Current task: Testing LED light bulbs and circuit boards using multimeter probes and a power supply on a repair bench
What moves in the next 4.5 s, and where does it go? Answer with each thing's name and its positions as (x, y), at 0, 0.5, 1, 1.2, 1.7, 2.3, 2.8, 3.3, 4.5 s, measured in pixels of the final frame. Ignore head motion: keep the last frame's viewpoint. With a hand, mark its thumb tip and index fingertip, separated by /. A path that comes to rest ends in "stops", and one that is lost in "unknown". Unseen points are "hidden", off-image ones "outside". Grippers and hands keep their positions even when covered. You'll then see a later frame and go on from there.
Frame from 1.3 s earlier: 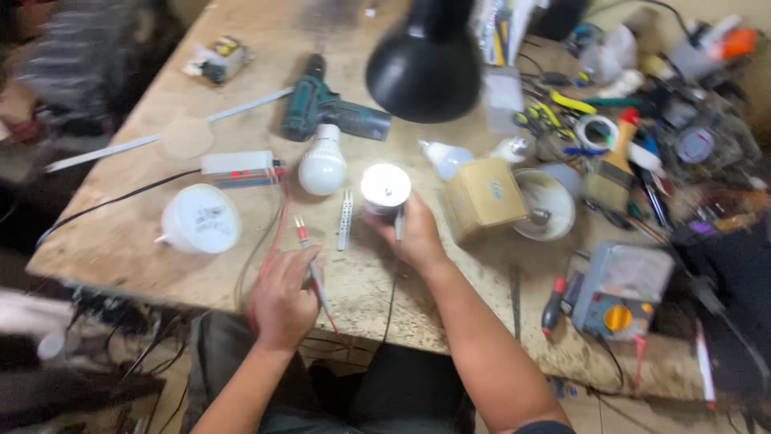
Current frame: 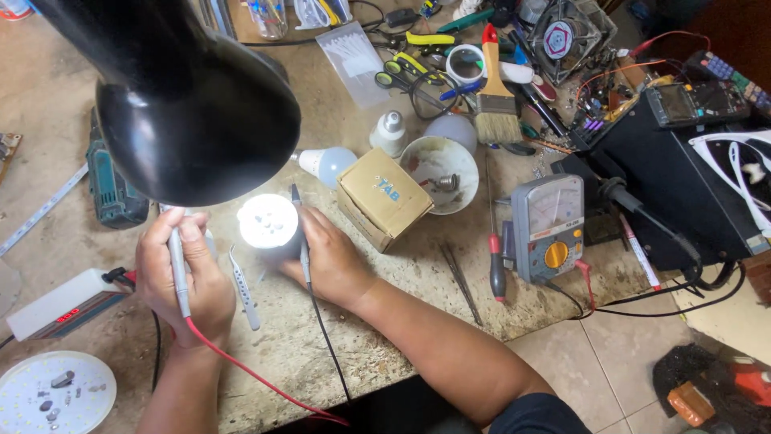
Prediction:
red-tipped test probe: (177, 262) (170, 269) (149, 343) (205, 386) (245, 389) (251, 391) (251, 391) (257, 387) (272, 374)
black-tipped test probe: (301, 239) (310, 245) (419, 297) (494, 300) (394, 340) (357, 333) (361, 317) (348, 328) (388, 343)
left hand: (181, 225)/(179, 211) (173, 239)/(169, 230) (156, 315)/(148, 300) (214, 360)/(204, 345) (256, 360)/(250, 350) (264, 367)/(264, 356) (265, 368)/(266, 359) (267, 367)/(270, 356) (295, 363)/(291, 351)
right hand: (281, 265)/(292, 205) (265, 270)/(294, 201) (377, 305)/(387, 253) (470, 291)/(462, 270) (363, 345)/(370, 343) (341, 328)/(343, 339) (338, 324)/(347, 329) (325, 331)/(333, 339) (361, 339)/(359, 330)

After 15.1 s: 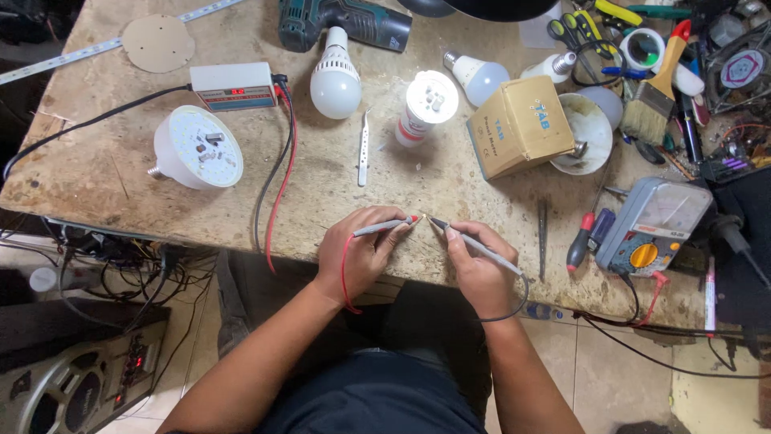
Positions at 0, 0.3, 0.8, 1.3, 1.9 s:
red-tipped test probe: (384, 225) (386, 226) (359, 213) (330, 183) (317, 163)
black-tipped test probe: (475, 244) (476, 245) (488, 247) (498, 238) hidden
left hand: (406, 226)/(404, 218) (406, 227)/(404, 219) (378, 203)/(379, 188) (326, 175)/(340, 164) (384, 180)/(374, 153)
right hand: (454, 232)/(455, 226) (455, 232)/(455, 227) (470, 228)/(468, 223) (492, 225)/(491, 218) (483, 213)/(507, 179)

